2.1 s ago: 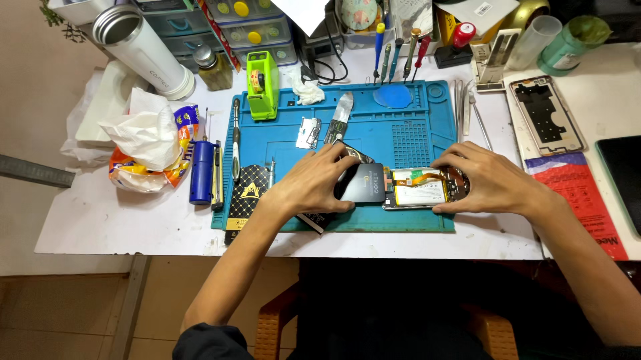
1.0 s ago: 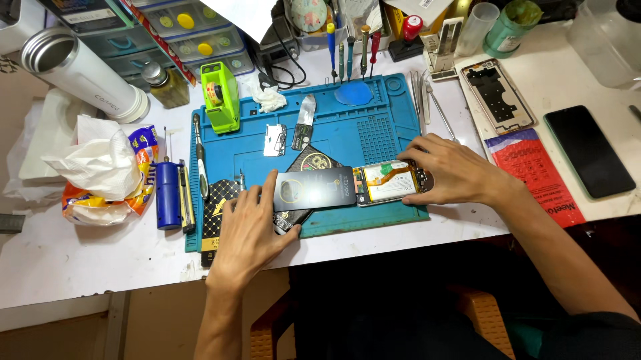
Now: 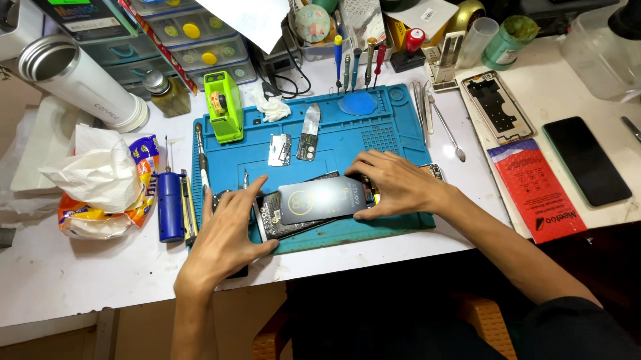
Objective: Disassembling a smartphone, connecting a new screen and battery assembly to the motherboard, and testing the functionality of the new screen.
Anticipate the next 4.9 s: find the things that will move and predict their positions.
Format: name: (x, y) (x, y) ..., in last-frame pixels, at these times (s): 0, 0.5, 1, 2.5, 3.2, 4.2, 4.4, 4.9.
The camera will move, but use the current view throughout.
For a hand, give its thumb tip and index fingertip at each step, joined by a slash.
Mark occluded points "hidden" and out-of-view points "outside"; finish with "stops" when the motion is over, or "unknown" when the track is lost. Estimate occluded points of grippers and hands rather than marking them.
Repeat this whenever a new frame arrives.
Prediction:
black replacement phone screen: (322, 199) (321, 202) (323, 202) (322, 201) (317, 199) (335, 189) stops
opened phone body with battery: (429, 174) (429, 174) (429, 174) (429, 174) (409, 185) (421, 180) stops
flat black printed package with white edge: (298, 212) (303, 209) (309, 205) stops
left hand: (271, 248)/(263, 173) (267, 246)/(265, 176) (272, 236)/(276, 173) (255, 198)/(242, 206) (388, 210)/(385, 185) (420, 217)/(433, 186) (419, 213)/(426, 194) (414, 210)/(423, 196)
right hand: (357, 217)/(350, 177) (355, 220)/(347, 178) (357, 223)/(348, 181) (357, 224)/(342, 172) (432, 213)/(436, 186) (441, 205)/(448, 176) (443, 203)/(447, 173) (441, 202)/(450, 169)

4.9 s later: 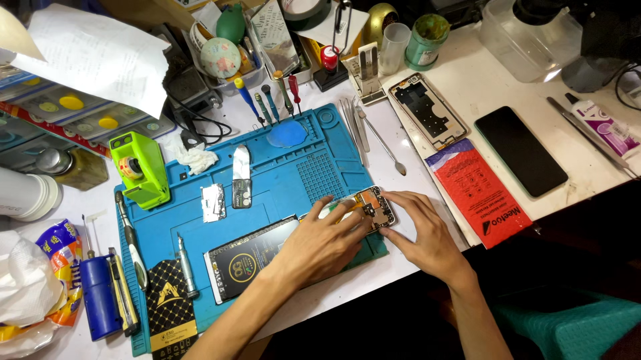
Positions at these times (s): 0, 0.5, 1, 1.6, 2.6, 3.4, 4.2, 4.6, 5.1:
opened phone body with battery: (361, 213) (360, 213) (359, 213) (362, 213) (362, 212) (354, 216) (349, 215) stops
left hand: (358, 244)/(364, 228) (356, 243)/(365, 225) (352, 241)/(363, 227) (354, 240)/(365, 225) (357, 242)/(362, 226) (352, 246)/(350, 238) (342, 248)/(349, 228) (351, 242)/(356, 219) (347, 242)/(351, 221)
right hand: (383, 229)/(383, 196) (384, 230)/(383, 196) (383, 230)/(382, 197) (384, 229)/(384, 195) (383, 229)/(384, 195) (382, 230)/(381, 197) (378, 226)/(372, 217) stops

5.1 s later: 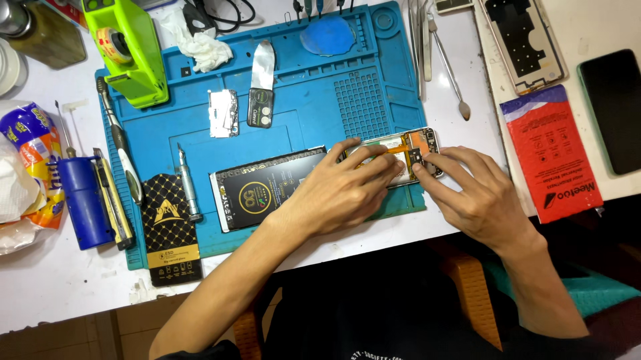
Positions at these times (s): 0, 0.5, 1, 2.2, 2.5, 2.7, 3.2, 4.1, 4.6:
opened phone body with battery: (389, 160) (388, 160) (393, 160) (404, 158) (410, 159) (410, 158) (411, 160) (402, 158) (405, 155)
left hand: (385, 189)/(396, 166) (380, 199)/(397, 172) (387, 189)/(406, 166) (389, 179)/(399, 172) (393, 176)/(405, 167) (394, 177)/(406, 170) (386, 178)/(402, 170) (393, 145)/(388, 137) (398, 142)/(393, 134)
right hand: (434, 173)/(417, 168) (426, 177)/(420, 175) (423, 178)/(418, 172) (426, 183)/(443, 137) (425, 182)/(434, 129) (425, 183)/(434, 130) (425, 186)/(435, 131) (432, 183)/(458, 118) (418, 168)/(421, 154)

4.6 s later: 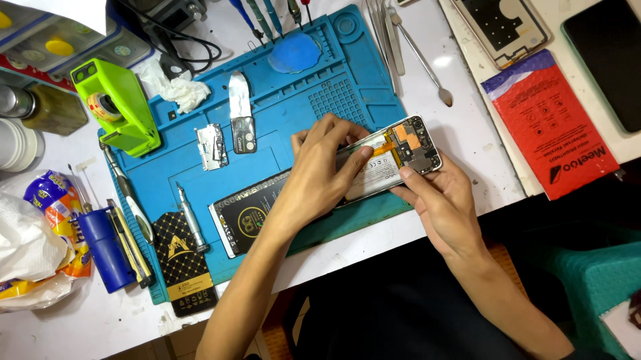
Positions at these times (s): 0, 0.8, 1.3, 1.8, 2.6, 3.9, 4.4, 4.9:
black replacement phone screen: (256, 216) (256, 216) (256, 216) (256, 216) (269, 223) (287, 210) stops
opened phone body with battery: (386, 160) (390, 160) (388, 163) (382, 165) (377, 165) stops
left hand: (372, 151)/(368, 142) (376, 151)/(370, 142) (375, 153)/(371, 142) (365, 152)/(364, 142) (269, 254)/(235, 209) (358, 166)/(335, 148) (359, 166)/(342, 155) (360, 132)/(358, 139)
right hand: (403, 170)/(405, 154) (410, 166)/(414, 150) (408, 166)/(410, 150) (405, 171)/(407, 146) (404, 166)/(443, 179) (408, 190)/(379, 137) (388, 168)/(374, 121) (384, 159)/(383, 139)

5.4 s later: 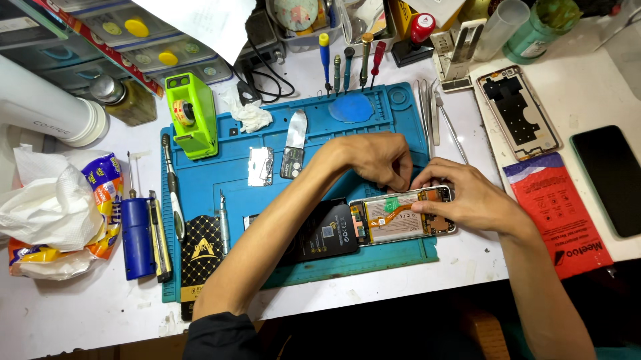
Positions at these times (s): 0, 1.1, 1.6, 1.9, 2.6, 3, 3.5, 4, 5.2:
metal tweezers: (424, 113) (425, 81) (385, 174) (381, 179) (383, 180) (383, 181) (383, 181) (383, 181) (341, 219)
left hand: (403, 188)/(404, 191) (425, 98)/(412, 100) (377, 169)/(376, 178) (376, 173)/(370, 183) (379, 174)/(372, 185) (380, 174)/(372, 186) (380, 176)/(371, 183) (380, 177)/(368, 184) (345, 262)/(332, 212)

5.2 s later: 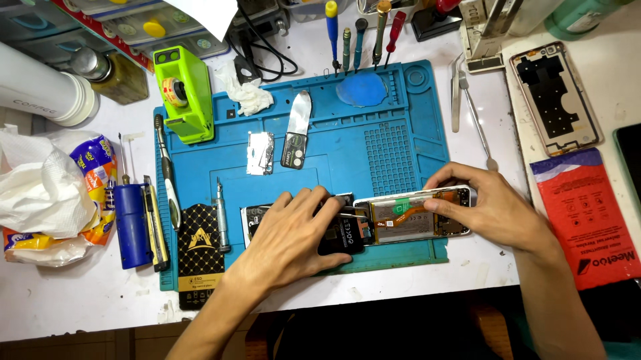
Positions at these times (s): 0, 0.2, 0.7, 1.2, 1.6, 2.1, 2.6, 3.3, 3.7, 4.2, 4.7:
black replacement phone screen: (325, 228) (326, 227) (329, 229) (336, 232) (337, 231) (337, 244) stops
opened phone body with battery: (413, 216) (414, 216) (416, 223) stops
metal tweezers: (346, 213) (347, 214) (346, 233) (349, 231) (349, 230) (380, 209) (415, 192) stops
left hand: (348, 259)/(336, 206) (348, 251)/(337, 206) (344, 238)/(331, 229) (350, 237)/(333, 228) (350, 238)/(331, 227) (380, 210)/(361, 206) (417, 194)/(395, 193) (414, 194)/(392, 193) (414, 192)/(393, 193) (398, 189)/(398, 194) (394, 188)/(400, 194)
right hand: (426, 205)/(427, 195) (428, 205)/(430, 197) (435, 221)/(431, 207) stops

